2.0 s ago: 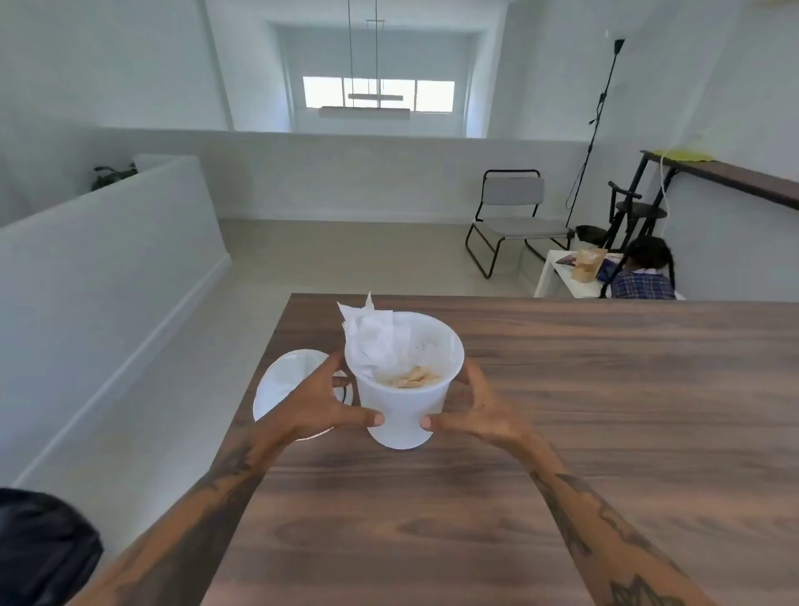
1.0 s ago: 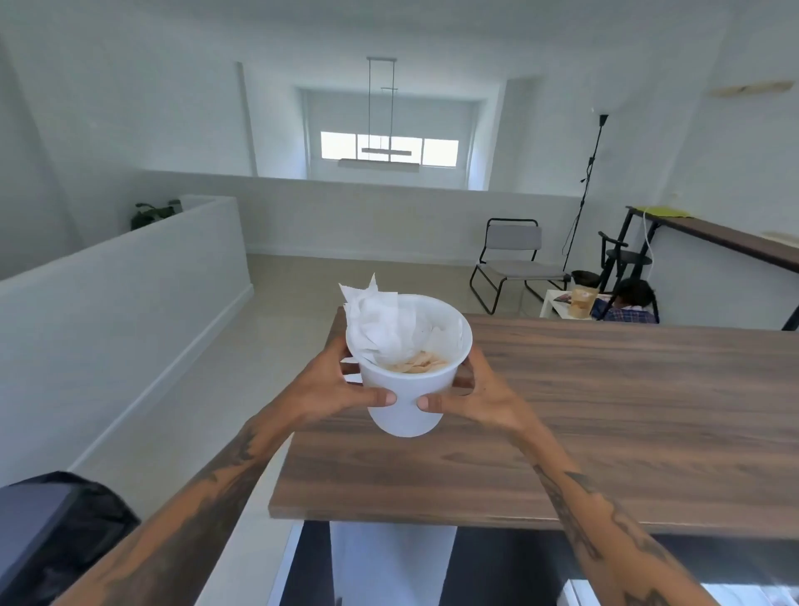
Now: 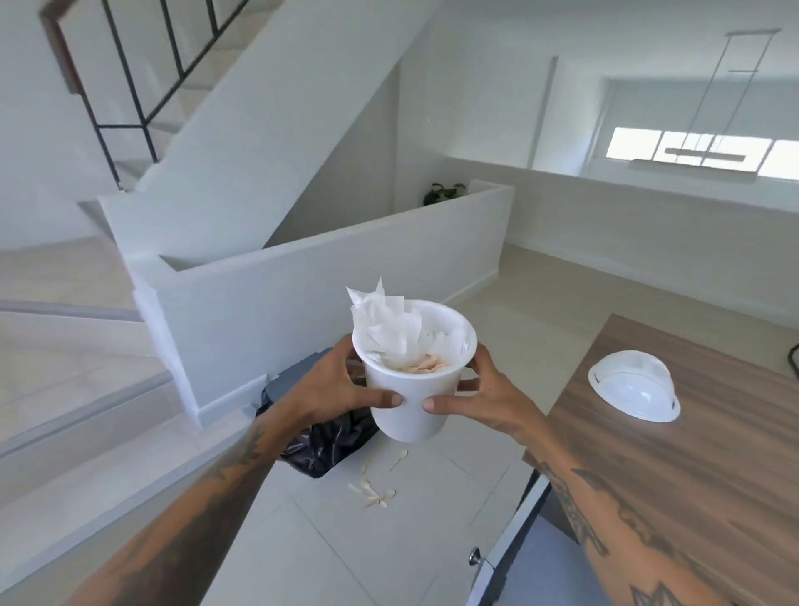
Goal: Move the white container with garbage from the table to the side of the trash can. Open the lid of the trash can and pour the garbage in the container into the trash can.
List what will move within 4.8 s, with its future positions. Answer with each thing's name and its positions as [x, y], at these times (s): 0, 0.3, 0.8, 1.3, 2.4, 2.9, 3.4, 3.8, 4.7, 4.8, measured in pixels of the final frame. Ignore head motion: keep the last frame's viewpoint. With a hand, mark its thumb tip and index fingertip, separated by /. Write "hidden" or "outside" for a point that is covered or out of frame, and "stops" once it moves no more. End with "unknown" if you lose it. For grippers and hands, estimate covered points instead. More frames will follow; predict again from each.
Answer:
white plastic container: [412, 375] [345, 327] [316, 288] [338, 287] [373, 313] [353, 323] [342, 343] [332, 357] [306, 377] [306, 378]
gray trash can lid: [293, 379] [293, 379] [293, 379] [293, 379] [313, 360] [293, 326] [283, 326] stops
crumpled tissues and paper scraps: [399, 334] [335, 299] [306, 272] [333, 280] [371, 316] [349, 325] [336, 337] [316, 343] hidden hidden
left hand: [401, 399]/[383, 335] [336, 350]/[321, 298] [312, 304]/[295, 274] [342, 302]/[319, 285] [287, 372]/[283, 386] [254, 320]/[258, 323] [323, 364]/[309, 359] [342, 364]/[330, 357] [310, 361]/[304, 389] [310, 363]/[303, 391]
right hand: [425, 405]/[448, 338] [354, 349]/[372, 299] [344, 272]/[337, 275] [359, 281]/[353, 283] [387, 304]/[382, 307] [365, 312]/[362, 314] [356, 329]/[353, 333] [348, 331]/[345, 344] [361, 374]/[363, 380] [360, 372]/[368, 376]

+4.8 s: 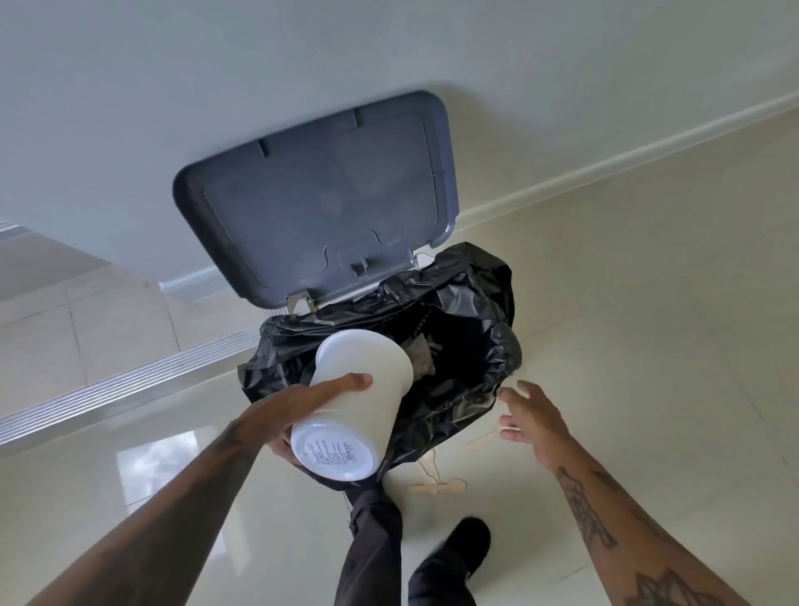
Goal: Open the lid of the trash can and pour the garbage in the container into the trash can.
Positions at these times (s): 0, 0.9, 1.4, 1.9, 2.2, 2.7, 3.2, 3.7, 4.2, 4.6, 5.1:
white plastic container: [352, 404] [343, 404] [346, 391] [341, 407] [346, 394] [349, 409] [355, 386] [353, 405] [356, 400] [390, 390] [573, 328]
crumpled tissues and paper scraps: hidden hidden hidden [406, 376] [402, 347] stops
left hand: [370, 385]/[341, 411] [369, 420]/[318, 356] [370, 422]/[322, 348] [366, 435]/[315, 363] [370, 429]/[319, 352] [376, 441]/[323, 363] [382, 430]/[336, 352] [380, 435]/[324, 363] [375, 421]/[334, 361] [387, 469]/[349, 356] [646, 411]/[574, 308]
right hand: [499, 391]/[513, 385] [493, 367]/[510, 352] [494, 371]/[503, 358] [492, 374]/[502, 364] [493, 377]/[500, 364] [492, 380]/[502, 366] [492, 382]/[502, 370] [488, 380]/[502, 372] [479, 377]/[493, 369] [485, 353]/[450, 355] [758, 317]/[698, 309]

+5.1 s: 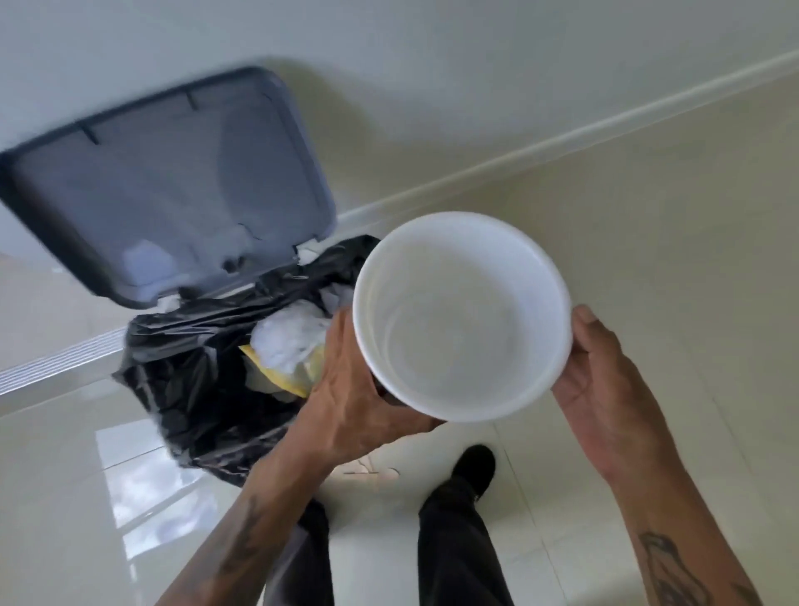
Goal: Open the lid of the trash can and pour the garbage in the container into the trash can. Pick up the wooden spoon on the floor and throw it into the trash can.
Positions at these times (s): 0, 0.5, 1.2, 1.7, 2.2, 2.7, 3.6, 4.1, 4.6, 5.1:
white plastic container: [459, 317] [503, 349] [492, 350] stops
bunch of wooden spoons: [432, 422] [432, 422] [432, 422] [433, 421] [431, 414] [382, 479] [405, 399] [396, 417] [461, 469] [360, 390]
bunch of wooden spoons: [370, 474] [370, 474] [370, 474] [370, 474] [361, 466] [363, 449] [364, 462] [372, 465] [409, 479] [274, 431]
left hand: [454, 416]/[402, 298] [508, 389]/[488, 335] [441, 413]/[442, 405] [358, 459]/[357, 470] [366, 444]/[362, 454] [375, 445]/[367, 454] [370, 462]/[372, 437] [372, 460]/[365, 453] [398, 489]/[402, 494] [269, 440]/[275, 427]
right hand: [572, 311]/[519, 301] [561, 349]/[544, 340] [520, 387]/[518, 389] [414, 420]/[413, 440] [424, 431]/[435, 428] [377, 485]/[378, 472] [389, 404]/[389, 390] [398, 425]/[401, 426] [453, 472]/[442, 471] [346, 410]/[329, 399]

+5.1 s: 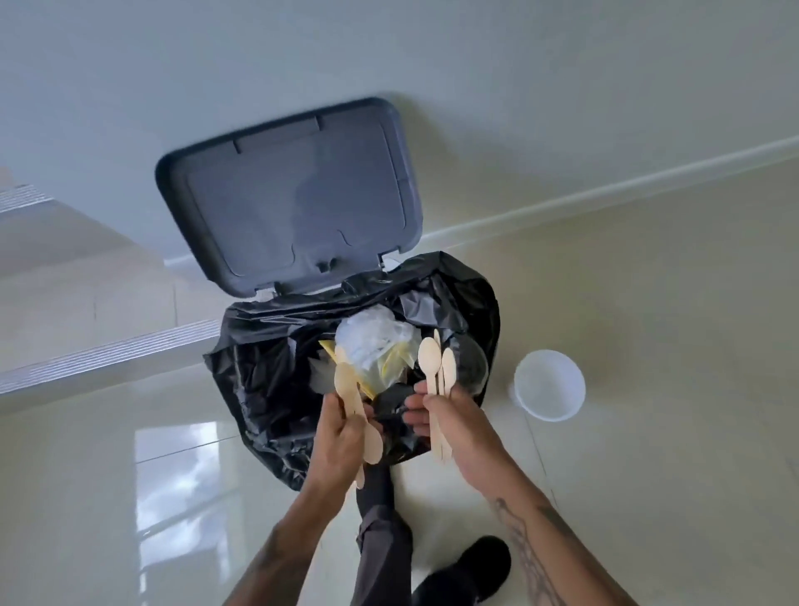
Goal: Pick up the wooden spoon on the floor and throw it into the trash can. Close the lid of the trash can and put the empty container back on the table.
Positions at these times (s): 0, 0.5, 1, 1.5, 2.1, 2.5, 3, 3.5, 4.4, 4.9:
white plastic container: [547, 385] [547, 385] [547, 385] [547, 385] [547, 385] [547, 385] [547, 385] [532, 389] outside hidden
gray trash can lid: [293, 200] [293, 200] [293, 200] [310, 213] [356, 328] [359, 357] [409, 308] stops
bunch of wooden spoons: [438, 387] [390, 345] [395, 348] [395, 348] hidden hidden hidden hidden hidden hidden
bunch of wooden spoons: [356, 415] [358, 367] [360, 379] [360, 379] [360, 379] hidden hidden hidden hidden hidden
left hand: [353, 421]/[359, 410] [350, 366]/[349, 353] [356, 334]/[361, 337] [176, 213]/[193, 222] [163, 338]/[188, 352] [264, 400]/[260, 405] [456, 340]/[463, 334] [513, 383]/[519, 391] outside unknown
right hand: [427, 402]/[412, 389] [374, 359]/[367, 358] [455, 354]/[443, 350] [417, 159]/[411, 171] [458, 266]/[453, 273] [448, 351]/[452, 335] [551, 353]/[547, 347] [589, 385]/[578, 386] outside unknown

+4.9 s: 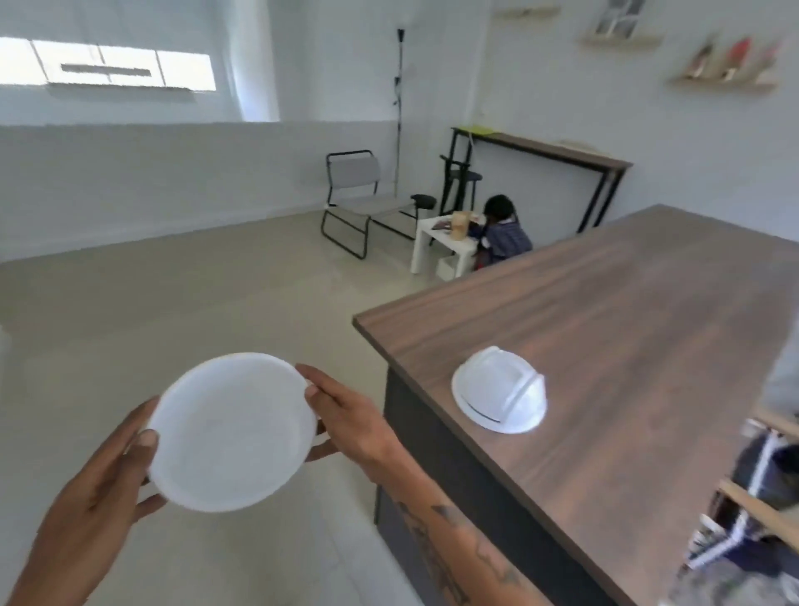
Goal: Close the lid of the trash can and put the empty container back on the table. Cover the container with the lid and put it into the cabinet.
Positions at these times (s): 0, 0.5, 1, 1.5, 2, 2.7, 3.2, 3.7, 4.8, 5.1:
white plastic container: [232, 431] [569, 433] outside outside [740, 425] [699, 406] [699, 406] [699, 406] [720, 440] [759, 474]
white domed swing lid: [499, 390] [499, 390] [499, 390] [499, 390] [499, 390] [516, 367] [482, 367] [769, 309] [667, 377] [705, 397]
left hand: [146, 432]/[153, 391] [475, 406]/[448, 358] [770, 499]/[768, 443] outside [705, 402]/[716, 375] [541, 347]/[523, 366] [498, 335]/[471, 350] outside/[763, 263] [634, 378]/[603, 369] [688, 425]/[666, 402]
right hand: [311, 385]/[297, 366] [714, 398]/[672, 355] outside outside [755, 359]/[722, 348] [745, 331]/[687, 319] [678, 321]/[652, 325] outside/[746, 235] [717, 349]/[670, 339] [734, 371]/[693, 381]

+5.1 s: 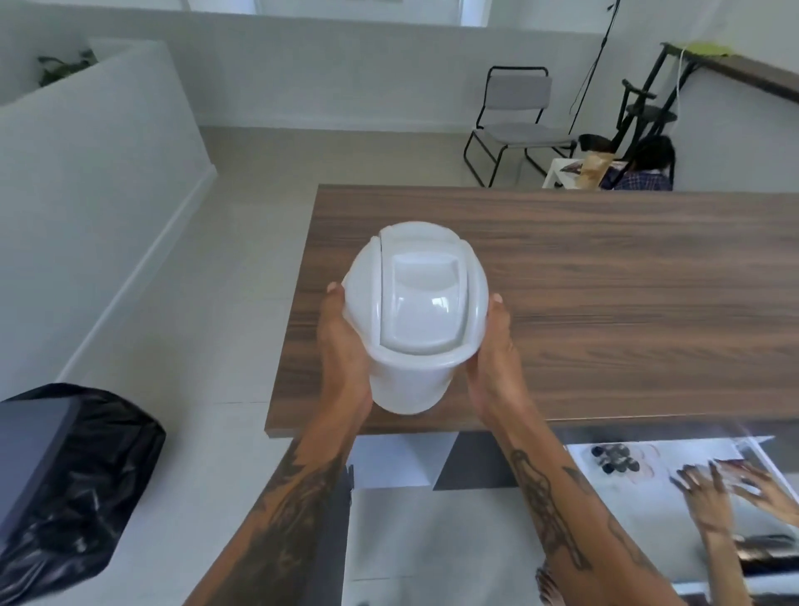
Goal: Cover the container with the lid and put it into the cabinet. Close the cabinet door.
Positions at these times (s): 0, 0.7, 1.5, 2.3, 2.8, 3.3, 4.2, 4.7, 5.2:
white plastic container: [411, 381] outside [395, 465] [388, 433] [387, 434] [387, 434] [387, 434] hidden hidden
white domed swing lid: [416, 295] [443, 572] [395, 455] [388, 417] [389, 421] [389, 421] [389, 421] hidden hidden
dark cabinet door: [330, 537] [330, 537] [330, 537] [330, 537] [330, 537] [330, 537] [337, 552] [405, 489] [403, 468]
left hand: [335, 286]/[368, 278] [374, 550]/[401, 559] [367, 453]/[375, 446] [363, 417]/[371, 416] [360, 454]/[368, 454] [428, 513]/[428, 504] [309, 530]/[304, 516] [454, 464]/[454, 460] [473, 412]/[470, 400]
right hand: [490, 295]/[444, 289] [497, 541]/[464, 527] [421, 446]/[411, 441] [412, 414]/[410, 412] [418, 453]/[416, 453] [444, 505]/[453, 484] [483, 423]/[481, 415] [493, 413]/[484, 410] [494, 411]/[480, 409]

